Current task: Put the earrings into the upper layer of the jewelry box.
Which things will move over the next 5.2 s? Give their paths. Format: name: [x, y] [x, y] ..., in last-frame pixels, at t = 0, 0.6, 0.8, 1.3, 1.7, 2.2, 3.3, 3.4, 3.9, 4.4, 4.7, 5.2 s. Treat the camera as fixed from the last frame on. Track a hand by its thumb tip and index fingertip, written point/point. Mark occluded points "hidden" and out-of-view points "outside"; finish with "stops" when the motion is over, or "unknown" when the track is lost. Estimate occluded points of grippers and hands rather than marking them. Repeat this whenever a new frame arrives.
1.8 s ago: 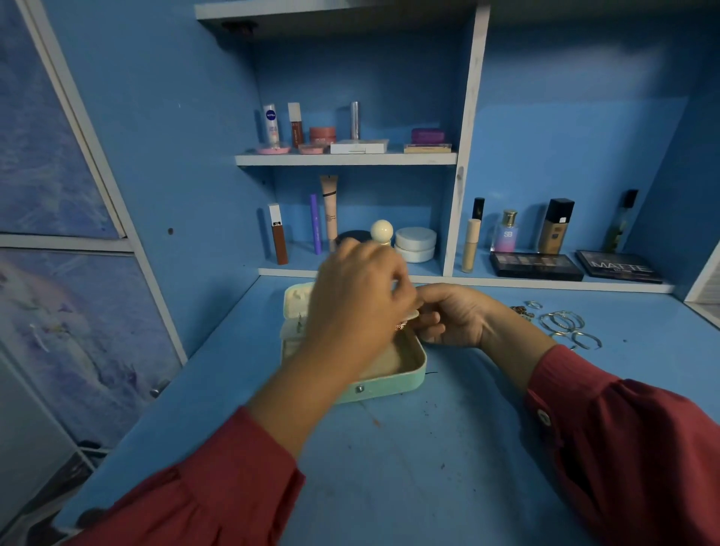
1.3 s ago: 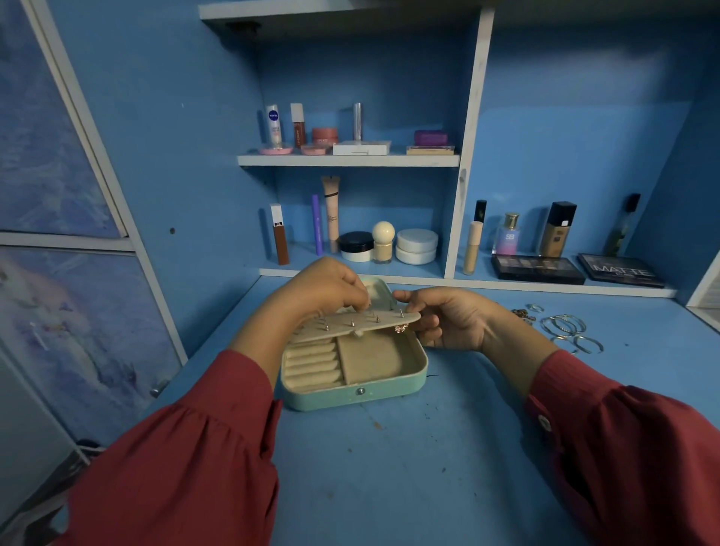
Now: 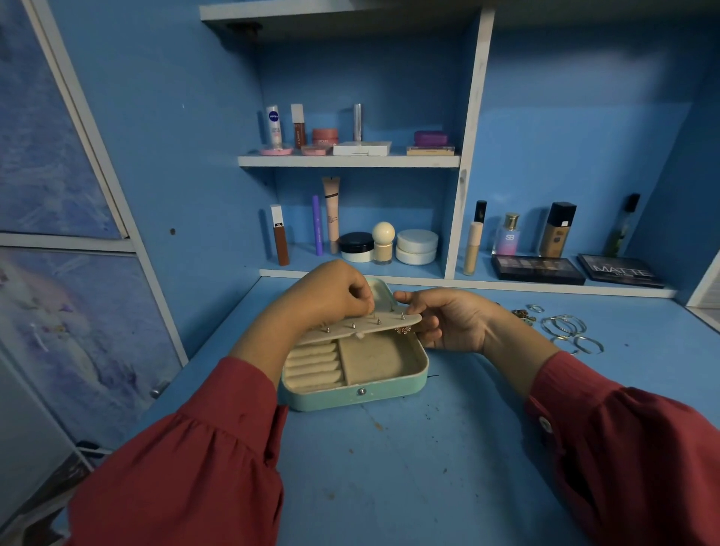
left hand: [370, 306]/[374, 307] [371, 303]/[373, 303] [371, 304]/[373, 303] [370, 306]/[375, 306] [372, 311]/[378, 311] [373, 308]/[375, 310] [365, 290]/[368, 300] [369, 291]/[371, 301] [371, 301]/[372, 306] stops

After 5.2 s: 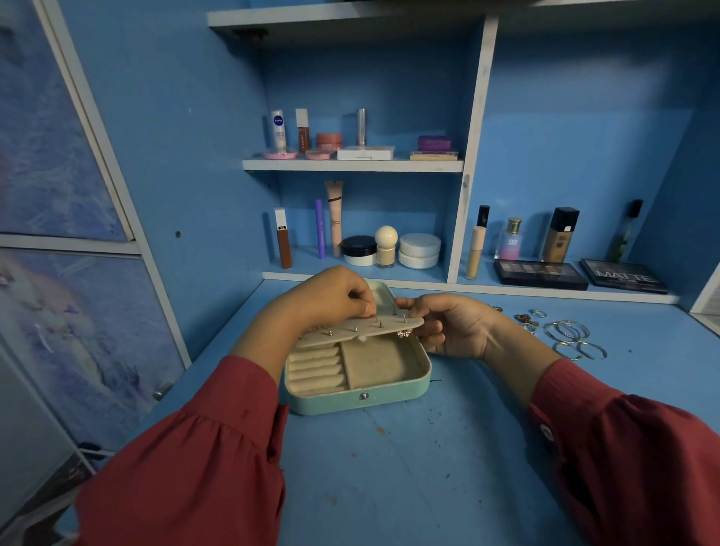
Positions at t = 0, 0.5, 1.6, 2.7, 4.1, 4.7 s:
mint green jewelry box with hinged earring panel: [358, 353] [359, 353] [351, 338] stops
left hand: [372, 308]/[376, 311] [374, 315]/[377, 317] [297, 305]/[297, 299] [300, 308]/[301, 301] [309, 296]/[311, 283] [308, 296]/[309, 283]
right hand: [410, 318]/[398, 305] [409, 320]/[397, 305] [384, 281]/[383, 281] [384, 291]/[387, 289] [363, 293]/[362, 274] [361, 282]/[362, 271]

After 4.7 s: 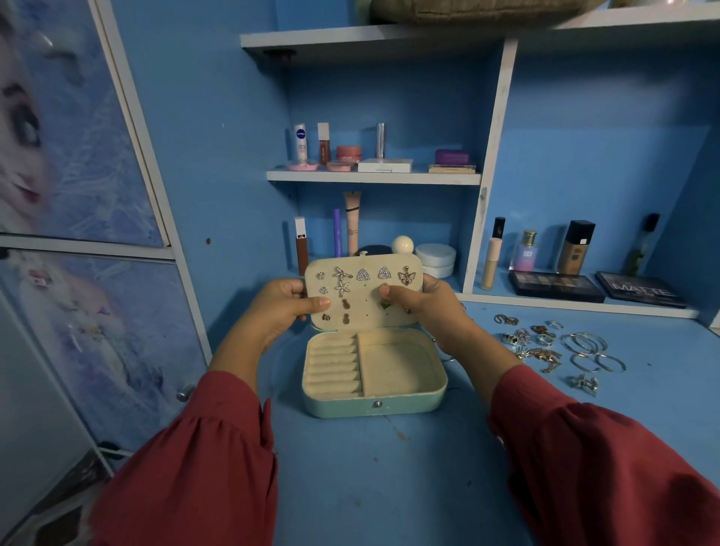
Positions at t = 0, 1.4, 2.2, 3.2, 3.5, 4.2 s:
left hand: [328, 303]/[329, 291] [331, 280]/[323, 266] [348, 280]/[339, 268] [347, 290]/[339, 268] [346, 290]/[338, 268] [346, 309]/[334, 272]
right hand: [381, 290]/[381, 280] [399, 268]/[407, 267] [398, 268]/[405, 266] [399, 281]/[404, 272] stops

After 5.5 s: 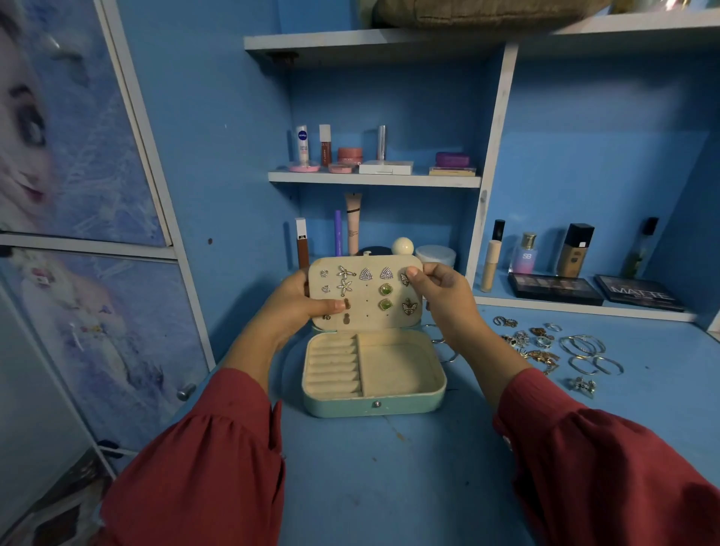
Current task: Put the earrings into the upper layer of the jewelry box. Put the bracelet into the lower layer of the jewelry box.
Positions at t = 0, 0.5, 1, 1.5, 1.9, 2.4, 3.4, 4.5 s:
mint green jewelry box with hinged earring panel: [370, 342] [370, 345] [369, 348] [369, 347] [371, 350] [371, 356] [399, 374] [399, 374]
left hand: [341, 311]/[336, 281] [326, 307]/[327, 297] [327, 323]/[326, 305] [328, 323]/[326, 305] [313, 312]/[315, 301] [314, 319]/[313, 309] [424, 304]/[428, 306] [431, 323]/[422, 317]
right hand: [411, 269]/[408, 275] [403, 294]/[405, 300] [406, 309]/[407, 300] [407, 304]/[406, 295] [430, 303]/[411, 293] [421, 307]/[421, 318] [449, 325]/[453, 324] [462, 320]/[458, 321]

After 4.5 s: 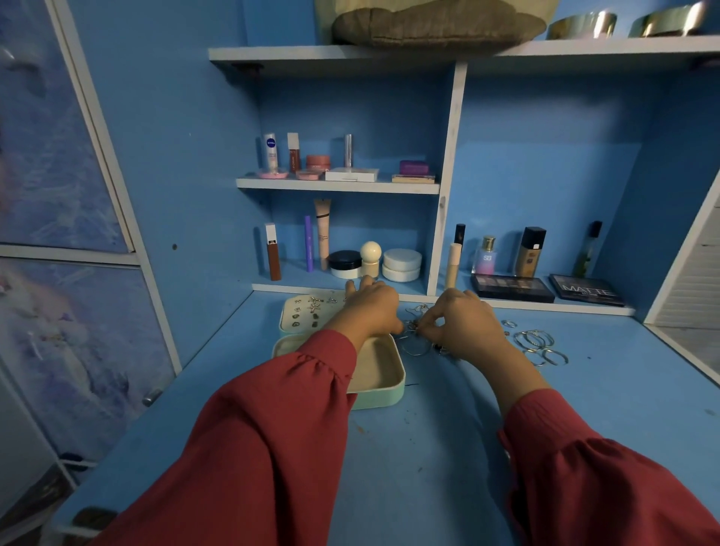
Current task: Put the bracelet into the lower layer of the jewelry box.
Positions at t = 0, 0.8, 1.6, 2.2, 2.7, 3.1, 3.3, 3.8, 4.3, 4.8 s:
large thin silver hoop bracelet: [413, 343] [362, 321] [343, 353] stops
large thin silver hoop bracelet: [409, 326] [408, 317] [371, 344] [371, 354] stops
left hand: [396, 323]/[387, 317] [351, 314]/[342, 324] [337, 334]/[336, 334] [341, 323]/[341, 324] [338, 323]/[343, 319] [338, 321]/[338, 325] [338, 322]/[338, 325] [346, 304]/[352, 307] [448, 289]/[464, 288] [510, 319]/[521, 324]
right hand: [424, 319]/[421, 321] [426, 306]/[424, 307] [379, 325]/[380, 323] [379, 333]/[378, 329] [381, 332]/[377, 328] [379, 332]/[376, 329] [379, 331]/[375, 328] [388, 314]/[383, 317] [508, 289]/[509, 293] [548, 323]/[546, 330]

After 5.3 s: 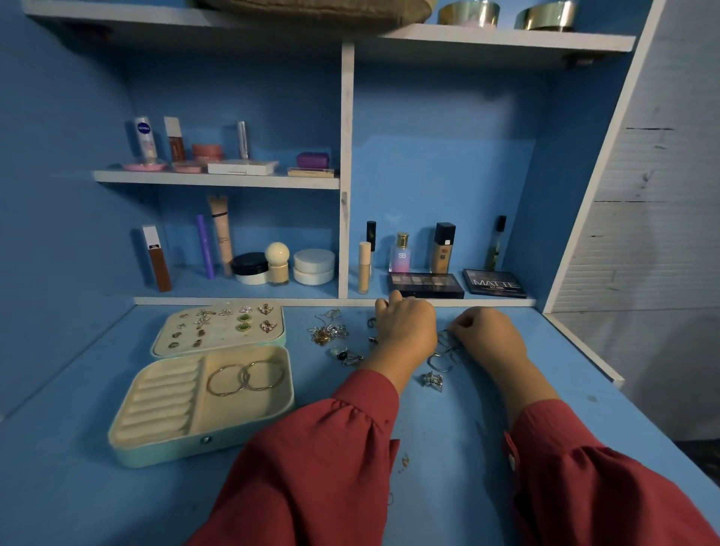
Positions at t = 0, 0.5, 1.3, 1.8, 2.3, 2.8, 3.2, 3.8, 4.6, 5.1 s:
textured silver hoop bracelet: [441, 340] [432, 326] [243, 354] [224, 396] stops
textured silver hoop bracelet: [452, 339] [453, 326] [336, 321] [264, 371] [265, 387] stops
left hand: [421, 321]/[423, 321] [416, 303]/[410, 309] [240, 335]/[231, 345] [223, 365]/[228, 370] [232, 370]/[234, 369] [228, 369]/[232, 369] [226, 342]/[231, 352] [389, 317]/[392, 324] [429, 340]/[432, 341] [432, 328]/[423, 326]
right hand: [455, 327]/[453, 333] [463, 310]/[458, 318] [346, 298]/[341, 307] [281, 340]/[276, 345] [266, 352]/[267, 345] [267, 355]/[268, 348] [289, 340]/[284, 340] [443, 326]/[446, 332] [456, 352]/[477, 344] [457, 349]/[477, 346]

